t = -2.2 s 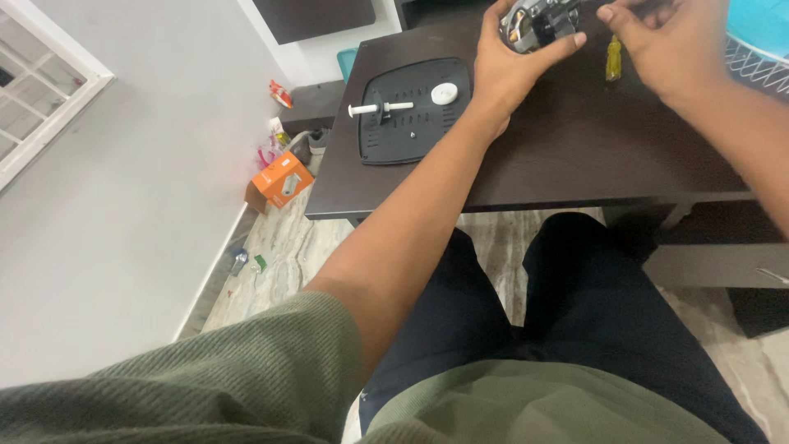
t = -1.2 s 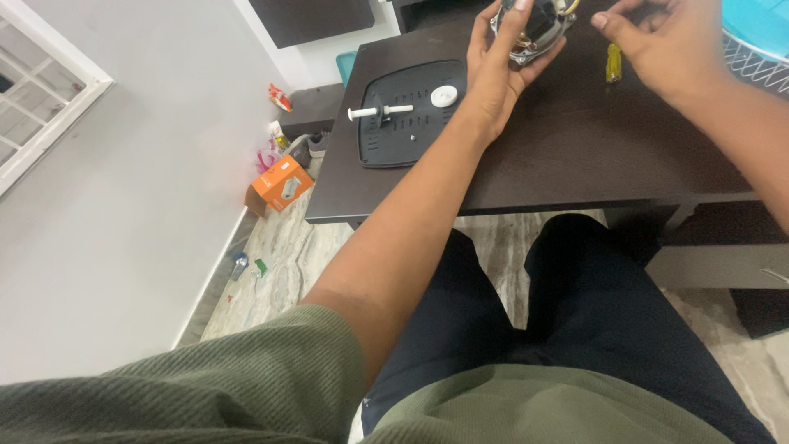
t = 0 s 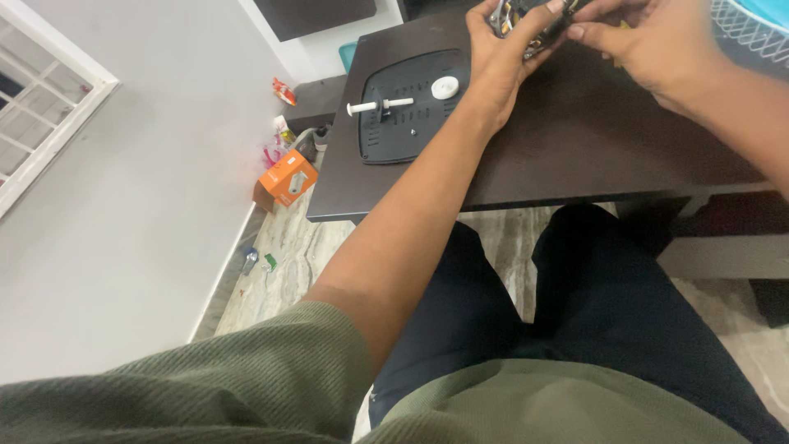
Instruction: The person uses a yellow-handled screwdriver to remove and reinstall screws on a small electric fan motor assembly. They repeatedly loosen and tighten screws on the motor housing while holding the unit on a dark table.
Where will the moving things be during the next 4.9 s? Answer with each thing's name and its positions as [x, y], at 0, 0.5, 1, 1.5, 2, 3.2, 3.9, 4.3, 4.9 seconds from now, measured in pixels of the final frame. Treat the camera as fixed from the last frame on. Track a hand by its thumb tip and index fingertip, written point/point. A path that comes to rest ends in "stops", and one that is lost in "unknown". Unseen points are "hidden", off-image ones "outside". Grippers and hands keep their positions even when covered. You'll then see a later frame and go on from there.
small metal fan motor: [528, 20] [537, 21] [538, 22] [536, 16] [553, 18] [558, 17] [560, 18] [549, 12] [557, 15]
yellow-handled screwdriver: [623, 45] [623, 45] [623, 45] [623, 45] [623, 45] [623, 45] [623, 45] [647, 36] outside
left hand: [551, 13]/outside [558, 16]/outside [562, 19]/outside [571, 14]/outside [596, 44]/outside [610, 48]/outside [606, 49]/outside [607, 30]/outside [609, 37]/outside
right hand: [577, 33]/[582, 25] [580, 31]/[584, 21] [583, 32]/[587, 24] [595, 30]/[596, 27] [625, 7]/[623, 11] [596, 7]/[593, 4] [597, 9]/[605, 16] [635, 60]/[662, 39] [666, 7]/[698, 8]

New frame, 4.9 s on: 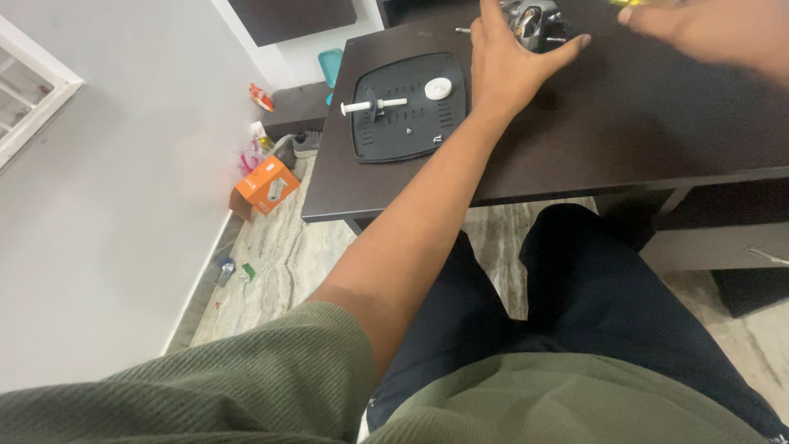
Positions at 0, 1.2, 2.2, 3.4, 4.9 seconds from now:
yellow-handled screwdriver: [626, 2] [615, 5] [601, 19] [594, 28] [610, 27]
right hand: [631, 20]/[658, 22] [607, 14]/[612, 11] [626, 25]/[653, 38] [610, 19]/[599, 47] [599, 37]/[617, 27]

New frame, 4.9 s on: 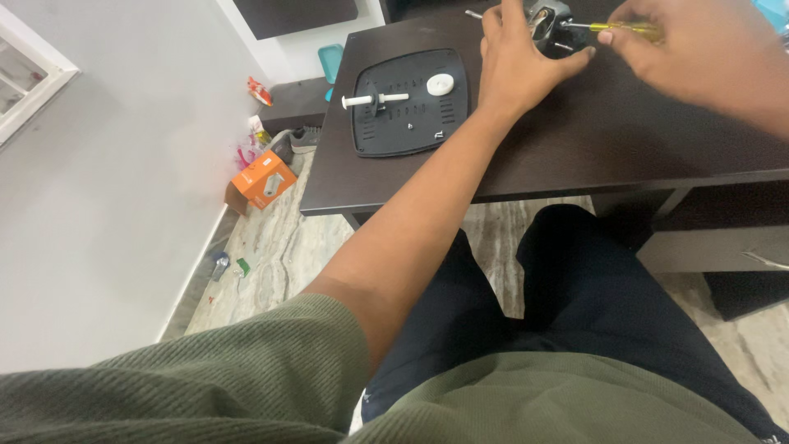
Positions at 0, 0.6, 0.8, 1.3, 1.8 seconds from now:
yellow-handled screwdriver: [616, 28] [625, 24] [598, 30] [596, 31] [621, 20]

